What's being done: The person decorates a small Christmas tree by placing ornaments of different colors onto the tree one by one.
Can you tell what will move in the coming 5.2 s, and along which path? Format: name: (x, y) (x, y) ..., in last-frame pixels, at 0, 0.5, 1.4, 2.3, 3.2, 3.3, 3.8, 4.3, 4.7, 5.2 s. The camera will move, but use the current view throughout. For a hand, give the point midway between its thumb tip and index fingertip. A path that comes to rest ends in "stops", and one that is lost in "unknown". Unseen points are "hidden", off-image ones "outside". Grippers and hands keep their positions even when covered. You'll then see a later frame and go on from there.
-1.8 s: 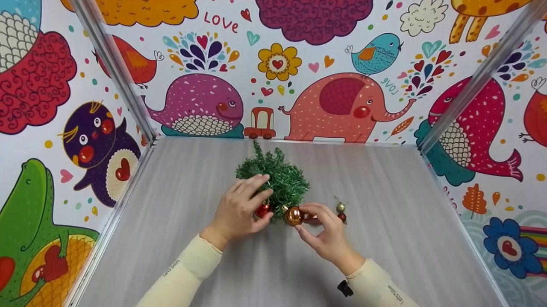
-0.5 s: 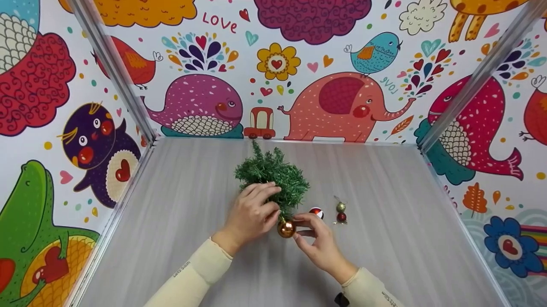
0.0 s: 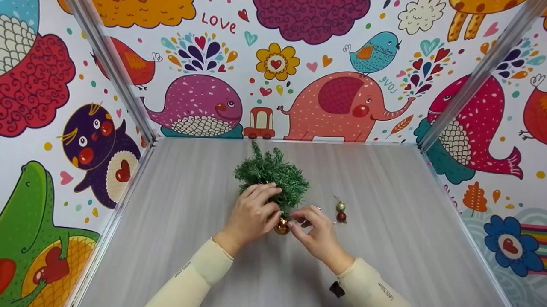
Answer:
left hand: (277, 214) (279, 216) (275, 211) (274, 210) (280, 206) stops
right hand: (289, 224) (283, 222) (291, 214) (287, 219) (298, 220) (305, 220) (336, 225) (342, 221) (320, 218) (315, 219)

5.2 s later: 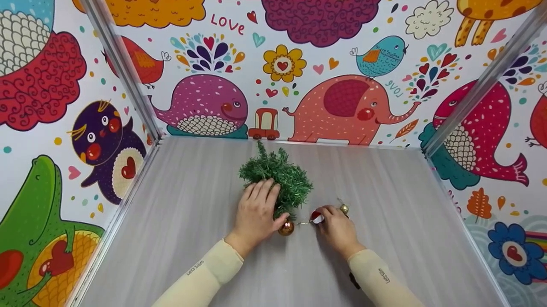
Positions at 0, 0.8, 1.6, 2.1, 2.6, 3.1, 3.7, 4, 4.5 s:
red and white ball ornament: (317, 217) (318, 217) (318, 217) (318, 217) (319, 217) (319, 218) (318, 217) (313, 216) (301, 214)
left hand: (283, 203) (277, 203) (266, 203) stops
right hand: (318, 221) (319, 221) (319, 221) (320, 222) (319, 221) (319, 222) (320, 222) (314, 222) (303, 220)

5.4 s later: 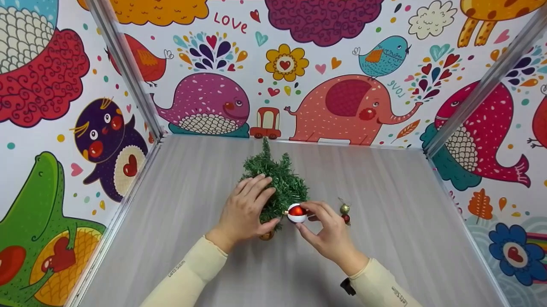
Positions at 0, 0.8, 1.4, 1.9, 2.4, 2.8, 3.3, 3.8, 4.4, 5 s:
red and white ball ornament: (297, 213) (298, 218) (302, 228) (289, 233) (294, 231) (292, 232) (287, 226) (284, 223) stops
left hand: (276, 209) (285, 217) (277, 217) (283, 220) (285, 220) (284, 221) (276, 217) (279, 211) (278, 210) (275, 216)
right hand: (298, 219) (302, 222) (302, 227) (298, 230) (293, 226) (287, 226) (289, 222) (293, 215) (291, 212) (290, 219)

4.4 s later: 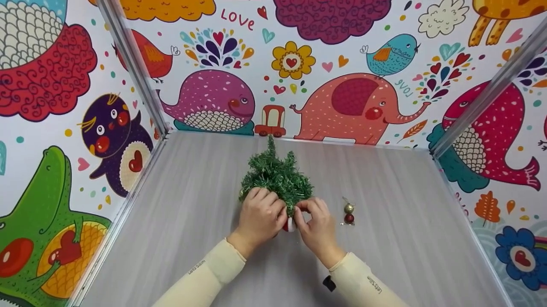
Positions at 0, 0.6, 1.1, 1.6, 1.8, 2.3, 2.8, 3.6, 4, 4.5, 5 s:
red and white ball ornament: (289, 224) (287, 224) (292, 224) (268, 230) stops
left hand: (282, 209) (279, 214) (284, 206) (283, 203) (284, 204) (284, 203) (283, 203) (281, 204) (277, 204) (270, 205) (267, 206)
right hand: (295, 211) (294, 218) (299, 217) (338, 220) (351, 222) (356, 221) (348, 220) stops

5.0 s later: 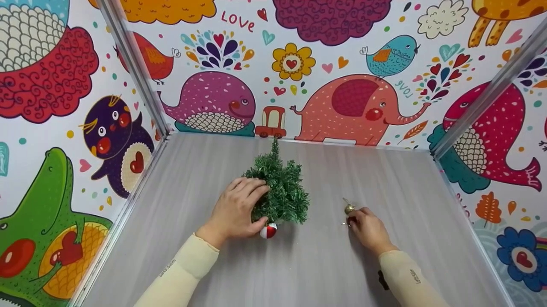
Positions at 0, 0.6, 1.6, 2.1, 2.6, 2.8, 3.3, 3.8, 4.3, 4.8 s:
small dark red ball ornament: (350, 220) (350, 220) (337, 211) (316, 210) (312, 210) (311, 210) (310, 212) (304, 216) (303, 218) (304, 222)
right hand: (350, 223) (351, 223) (337, 215) (316, 214) (312, 215) (312, 216) (309, 216) (304, 220) (304, 223) (304, 225)

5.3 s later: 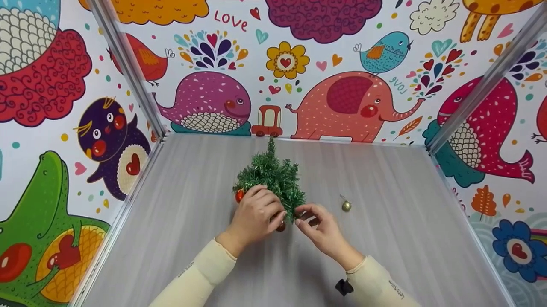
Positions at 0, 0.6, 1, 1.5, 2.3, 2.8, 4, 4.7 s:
small dark red ball ornament: (280, 226) (285, 225) (286, 224) (291, 223) (299, 227) stops
left hand: (282, 215) (282, 213) (281, 213) (283, 217) (293, 223) stops
right hand: (296, 220) (287, 222) (290, 221) (295, 221) (305, 228) (303, 224) stops

